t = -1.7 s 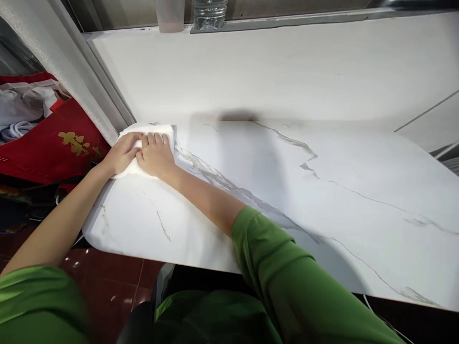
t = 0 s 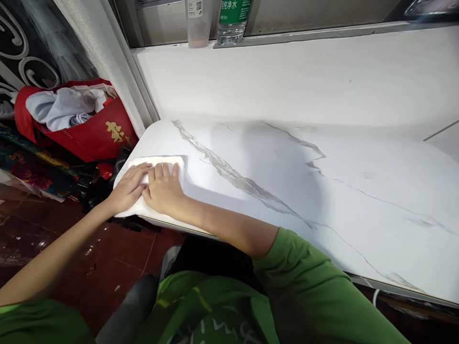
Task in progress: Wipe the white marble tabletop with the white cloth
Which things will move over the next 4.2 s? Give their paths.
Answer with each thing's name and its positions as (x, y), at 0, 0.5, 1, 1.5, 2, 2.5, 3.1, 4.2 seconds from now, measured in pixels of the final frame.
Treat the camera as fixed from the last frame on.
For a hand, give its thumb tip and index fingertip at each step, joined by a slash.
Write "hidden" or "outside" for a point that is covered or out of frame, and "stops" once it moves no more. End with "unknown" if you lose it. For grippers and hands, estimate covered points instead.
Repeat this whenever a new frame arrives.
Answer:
white cloth: (151, 185) (175, 141) (183, 127) (187, 139) (196, 178) (197, 159) (205, 128) (211, 172)
left hand: (146, 183)/(154, 170) (170, 138)/(177, 132) (179, 122)/(186, 118) (181, 136)/(189, 130) (193, 176)/(198, 165) (193, 156)/(200, 149) (205, 120)/(208, 119) (208, 169)/(211, 158)
right hand: (146, 185)/(151, 169) (174, 137)/(174, 132) (185, 119)/(184, 119) (191, 135)/(187, 130) (202, 176)/(197, 167) (202, 155)/(196, 151) (207, 119)/(204, 120) (215, 169)/(210, 163)

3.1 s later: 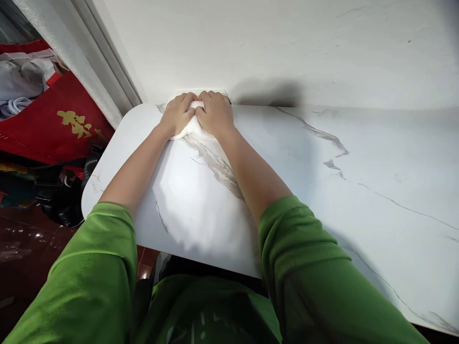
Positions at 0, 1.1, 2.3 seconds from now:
white cloth: (196, 116) (205, 176) (227, 123)
left hand: (196, 105)/(199, 104) (200, 175)/(204, 157) (222, 117)/(229, 108)
right hand: (199, 104)/(195, 104) (209, 173)/(203, 165) (234, 112)/(231, 111)

